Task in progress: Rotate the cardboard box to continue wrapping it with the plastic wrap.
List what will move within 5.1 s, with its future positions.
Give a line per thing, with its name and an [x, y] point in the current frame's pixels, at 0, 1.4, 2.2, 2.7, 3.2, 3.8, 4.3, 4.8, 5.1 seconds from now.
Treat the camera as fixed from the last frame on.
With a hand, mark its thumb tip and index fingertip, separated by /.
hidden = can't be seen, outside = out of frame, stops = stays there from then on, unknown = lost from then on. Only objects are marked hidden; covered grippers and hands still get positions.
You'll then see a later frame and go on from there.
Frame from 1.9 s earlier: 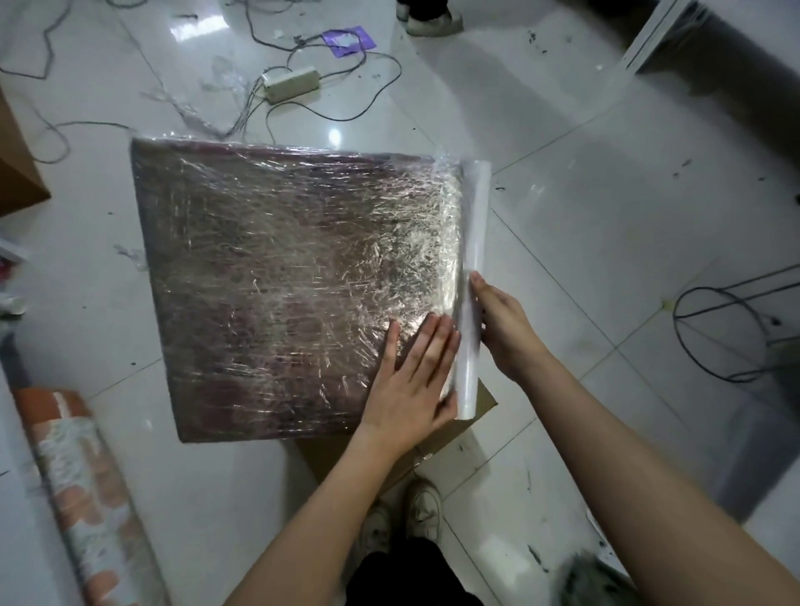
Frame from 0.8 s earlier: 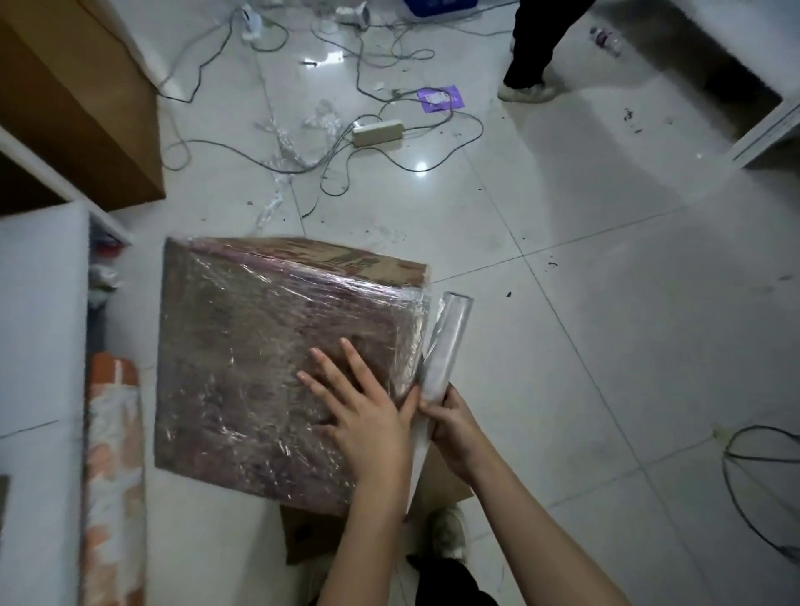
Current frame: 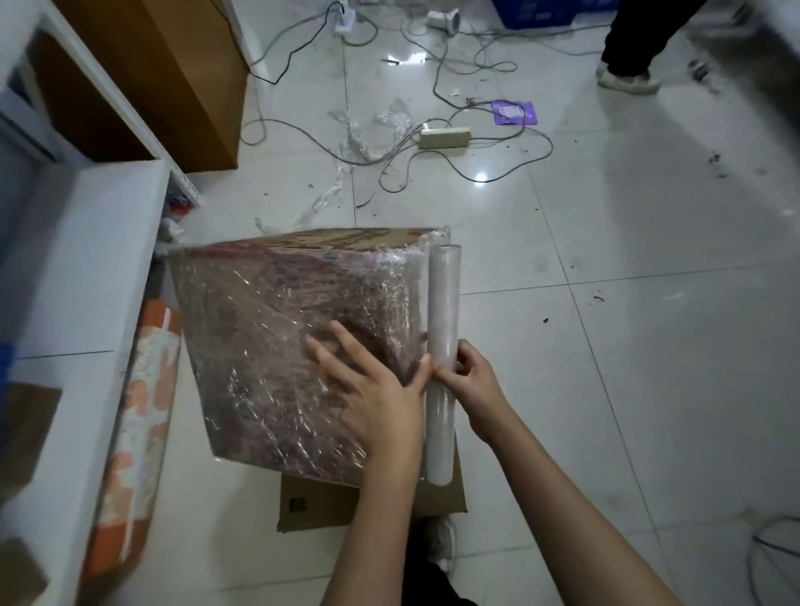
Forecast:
plastic-wrapped cardboard box: [319, 356] [281, 352] [334, 343] [344, 360] [343, 381] [342, 392] [343, 384] [346, 374] [354, 375]
roll of plastic wrap: [441, 365] [354, 345] [340, 364] [338, 425] [339, 443] [355, 449] [369, 426] [365, 401] [373, 404]
left hand: [431, 353]/[327, 327] [311, 350]/[235, 349] [294, 386]/[222, 395] [295, 472]/[237, 472] [289, 496]/[233, 504] [254, 517]/[231, 525] [253, 514]/[234, 522] [251, 519]/[242, 518] [259, 528]/[224, 558]
right hand: [424, 362]/[429, 351] [316, 363]/[346, 326] [325, 386]/[329, 355] [325, 454]/[329, 424] [328, 480]/[335, 439] [353, 476]/[348, 457] [348, 457]/[356, 429] [362, 413]/[363, 403] [369, 423]/[374, 401]

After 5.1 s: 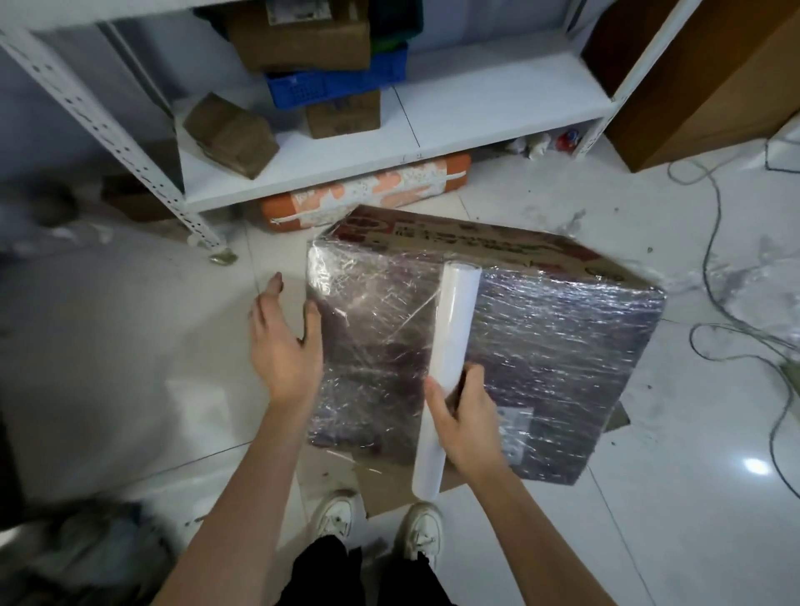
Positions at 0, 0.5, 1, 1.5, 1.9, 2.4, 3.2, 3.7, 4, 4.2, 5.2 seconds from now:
roll of plastic wrap: [445, 379] [450, 385] [465, 394] [486, 389] [489, 388] [494, 376] [492, 380] [494, 377] [497, 351] [495, 345] [496, 354]
left hand: [309, 295]/[281, 274] [387, 269]/[382, 260] [387, 259]/[387, 249] [387, 258]/[380, 230] [376, 250]/[369, 232] [440, 309]/[442, 258] [454, 290]/[448, 247] [392, 363]/[391, 319] [424, 387]/[434, 346] [423, 377]/[432, 336] [389, 446]/[420, 414]
right hand: [425, 379]/[448, 380] [424, 390]/[452, 384] [431, 387]/[463, 384] [467, 375]/[477, 386] [472, 382]/[492, 387] [478, 370]/[495, 376] [477, 369]/[495, 376] [479, 367]/[494, 375] [483, 340]/[498, 351] [482, 333]/[499, 344] [474, 348]/[491, 352]

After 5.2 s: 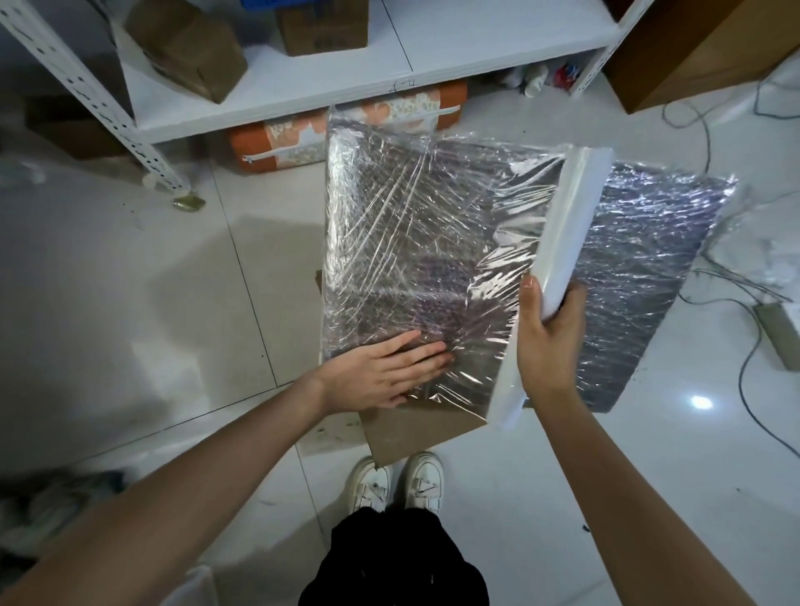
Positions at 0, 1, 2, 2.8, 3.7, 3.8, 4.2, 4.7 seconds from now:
plastic-wrapped cardboard box: [506, 269] [478, 272] [483, 274] [471, 271] [473, 267] [475, 269] [489, 261] [500, 252]
roll of plastic wrap: [546, 285] [570, 312] [613, 304] [632, 292] [636, 291] [633, 295] [637, 295] [646, 277]
left hand: [413, 395]/[448, 359] [456, 361]/[487, 321] [452, 351]/[487, 312] [490, 389]/[509, 357] [497, 382]/[527, 354] [499, 392]/[530, 363] [506, 325]/[538, 286] [512, 275]/[542, 226]
right hand: [523, 278]/[537, 284] [526, 325]/[565, 306] [580, 312]/[595, 299] [610, 310]/[614, 304] [591, 304]/[611, 319] [593, 306]/[613, 319] [593, 300]/[617, 313] [612, 279]/[619, 289]

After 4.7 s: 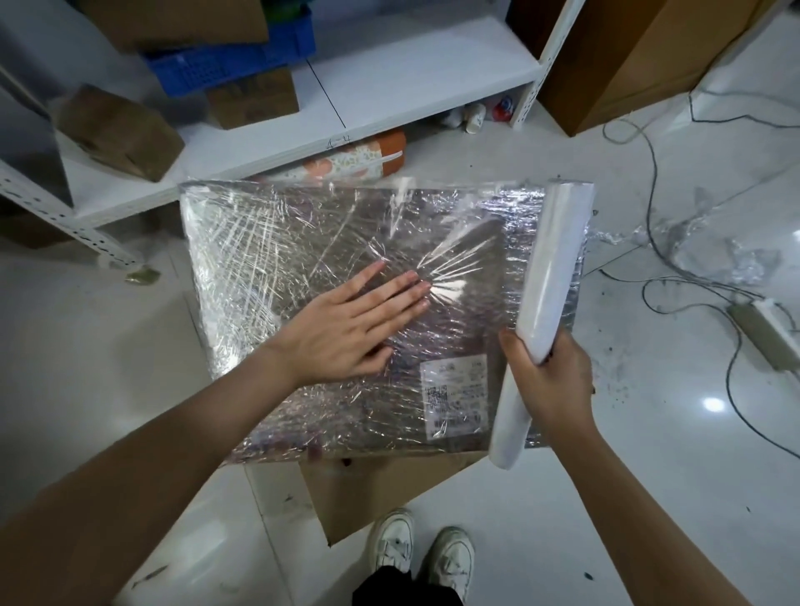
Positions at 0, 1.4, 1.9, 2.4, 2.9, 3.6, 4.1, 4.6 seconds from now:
plastic-wrapped cardboard box: [385, 316] [381, 333] [378, 331] [385, 330] [404, 341] [404, 339] [411, 335] [419, 338]
roll of plastic wrap: [539, 325] [543, 355] [560, 347] [578, 343] [599, 356] [602, 354] [612, 352] [623, 341]
left hand: [401, 339]/[424, 285] [436, 292]/[472, 245] [438, 293]/[471, 243] [440, 297]/[473, 247] [446, 313]/[484, 256] [523, 250]/[504, 219] [542, 224]/[510, 217] [552, 211]/[555, 197]
right hand: [503, 332]/[520, 338] [514, 342]/[526, 359] [525, 346]/[553, 341] [563, 349]/[573, 358] [571, 359]/[600, 351] [580, 356]/[584, 346] [575, 357]/[627, 333] [621, 321]/[614, 317]

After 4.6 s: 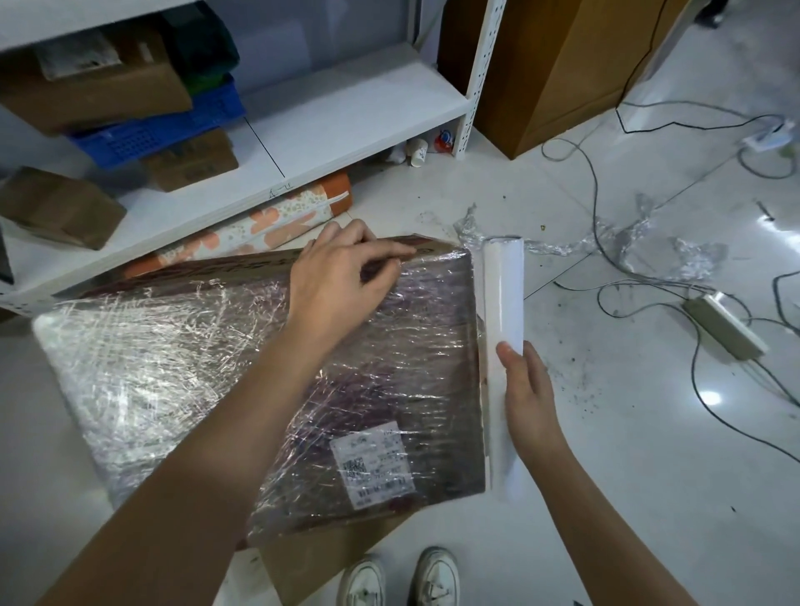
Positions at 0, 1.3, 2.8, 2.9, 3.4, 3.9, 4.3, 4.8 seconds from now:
plastic-wrapped cardboard box: [285, 390] [278, 390] [275, 391] [274, 392] [275, 393] [261, 403] [268, 413] [302, 396]
left hand: [404, 251]/[410, 236] [454, 363]/[468, 303] [424, 513]/[458, 474] [429, 527]/[473, 505] [432, 545]/[482, 530] [403, 431]/[423, 382] [494, 384]/[390, 345] [492, 355]/[381, 338]
right hand: [502, 345]/[494, 341] [486, 327]/[485, 343] [488, 332]/[485, 357] [488, 334]/[484, 356] [492, 340]/[491, 369] [497, 340]/[484, 336] [490, 335]/[468, 344] [483, 323]/[465, 329]

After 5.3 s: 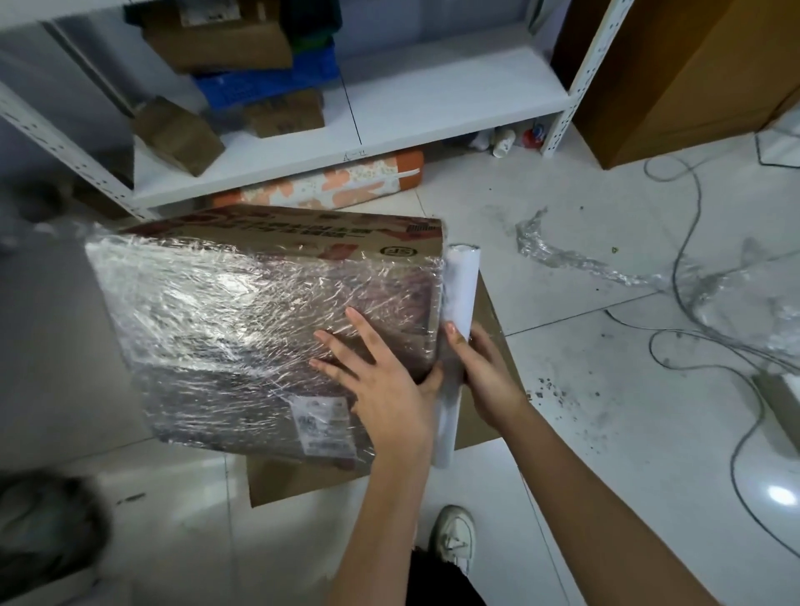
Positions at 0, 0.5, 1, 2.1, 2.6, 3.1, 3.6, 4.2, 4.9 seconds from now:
plastic-wrapped cardboard box: [275, 335] [327, 323] [369, 321] [410, 290] [442, 302] [429, 323] [418, 324] [394, 336] [405, 325]
roll of plastic wrap: [454, 354] [511, 330] [493, 320] [464, 284] [429, 333] [414, 374] [401, 388] [372, 400] [380, 418]
left hand: [448, 357]/[343, 312] [496, 333]/[368, 279] [451, 321]/[323, 261] [430, 281]/[298, 252] [402, 337]/[285, 319] [357, 375]/[273, 361] [332, 380]/[259, 358] [309, 409]/[250, 389] [303, 439]/[246, 447]
right hand: [443, 323]/[434, 316] [493, 288]/[490, 286] [448, 271]/[471, 270] [409, 266]/[412, 227] [368, 329]/[370, 276] [342, 380]/[364, 325] [317, 395]/[345, 338] [330, 405]/[328, 353] [324, 434]/[326, 373]

